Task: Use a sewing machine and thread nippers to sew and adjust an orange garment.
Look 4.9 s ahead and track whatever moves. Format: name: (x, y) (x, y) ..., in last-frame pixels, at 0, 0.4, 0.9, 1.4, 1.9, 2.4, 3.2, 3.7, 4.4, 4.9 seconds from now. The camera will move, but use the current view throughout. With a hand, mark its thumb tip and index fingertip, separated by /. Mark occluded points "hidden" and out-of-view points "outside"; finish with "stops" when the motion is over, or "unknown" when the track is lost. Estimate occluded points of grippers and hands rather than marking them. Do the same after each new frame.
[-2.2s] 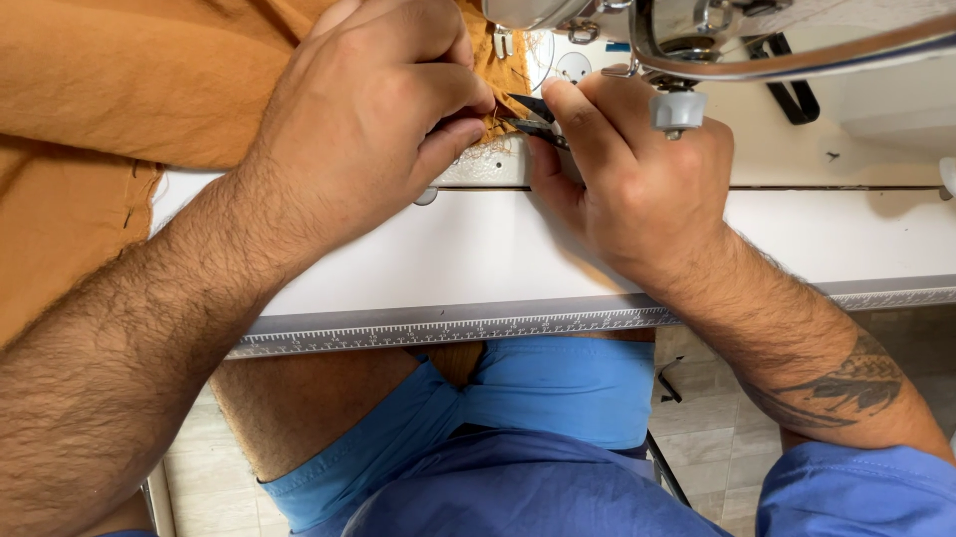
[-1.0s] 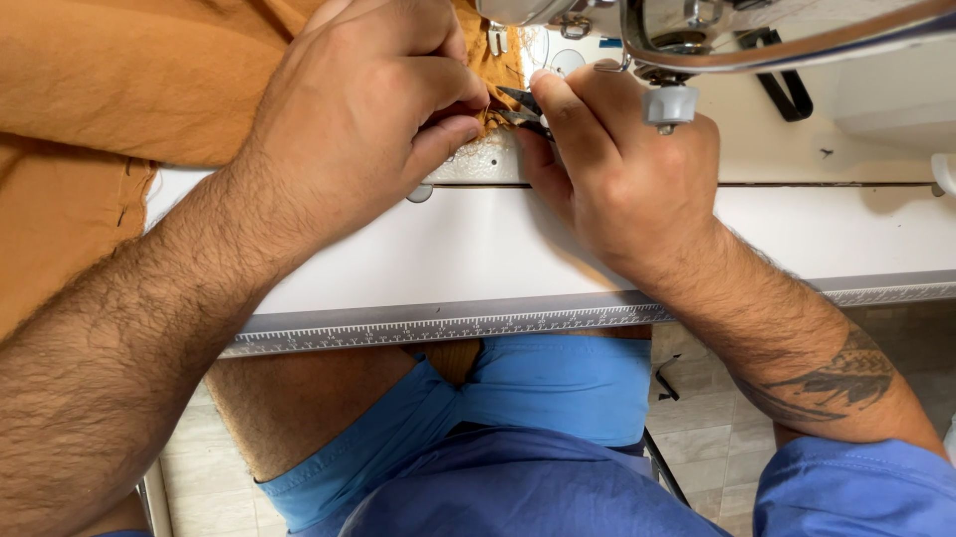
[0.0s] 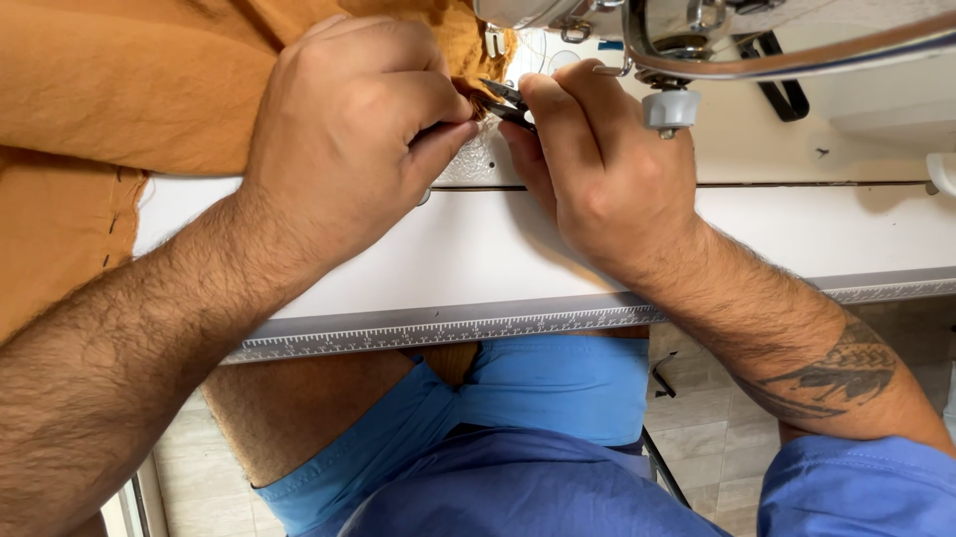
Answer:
orange garment: (176, 97) (179, 99) (181, 97) (187, 100) (183, 101) (183, 117) (185, 126) (186, 127) (183, 130) (173, 136)
metal thread nippers: (518, 107) (510, 112) (500, 115) (542, 217) (525, 215) (554, 276) (538, 236) (540, 235) (538, 238) (538, 189)
left hand: (462, 125)/(437, 124) (452, 120)/(431, 129) (439, 132)/(428, 140) (475, 158)/(455, 143) (460, 144)/(450, 137) (455, 192)/(462, 184) (443, 211)/(441, 201) (433, 192)/(432, 182) (465, 189)/(466, 164) (460, 200)/(467, 159)
right hand: (513, 116)/(535, 82) (517, 120)/(528, 83) (510, 125)/(519, 93) (518, 163)/(574, 155) (524, 151)/(539, 165) (544, 222)/(569, 231) (531, 209)/(564, 209) (531, 214)/(565, 211) (528, 215)/(559, 211) (517, 215)/(549, 160)

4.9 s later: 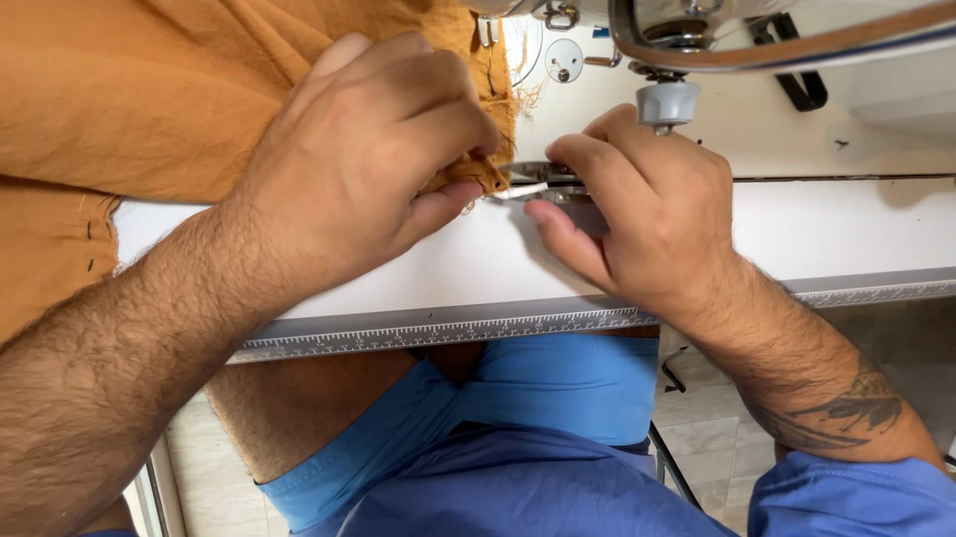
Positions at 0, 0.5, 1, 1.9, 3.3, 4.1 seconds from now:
metal thread nippers: (550, 182) (545, 175) (540, 171) (542, 173) (549, 217) (570, 218)
left hand: (469, 191)/(477, 149) (476, 192)/(471, 161) (476, 188)/(472, 152) (477, 187)/(474, 149) (460, 181)/(456, 163) (467, 194)/(464, 171)
right hand: (526, 208)/(562, 151) (530, 190)/(556, 147) (520, 190)/(553, 150) (523, 187)/(555, 154) (547, 197)/(575, 199) (552, 194)/(572, 182)

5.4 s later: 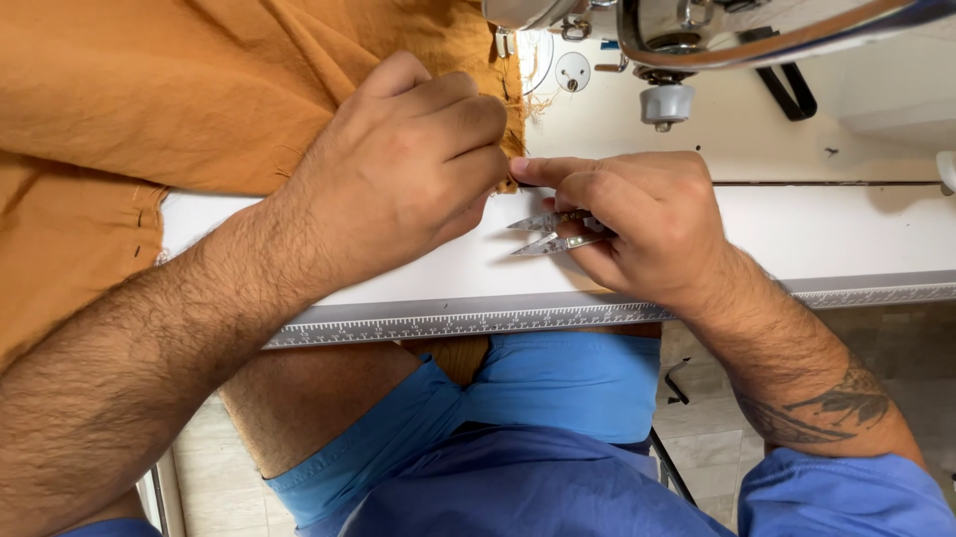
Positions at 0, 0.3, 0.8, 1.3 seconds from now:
metal thread nippers: (566, 230) (577, 226) (571, 223) (556, 259)
left hand: (488, 181)/(473, 174) (502, 185)/(480, 177) (486, 191)/(465, 184) (483, 211)/(469, 193)
right hand: (549, 213)/(563, 198) (569, 210)/(580, 197) (566, 209)/(573, 195) (546, 229)/(559, 216)

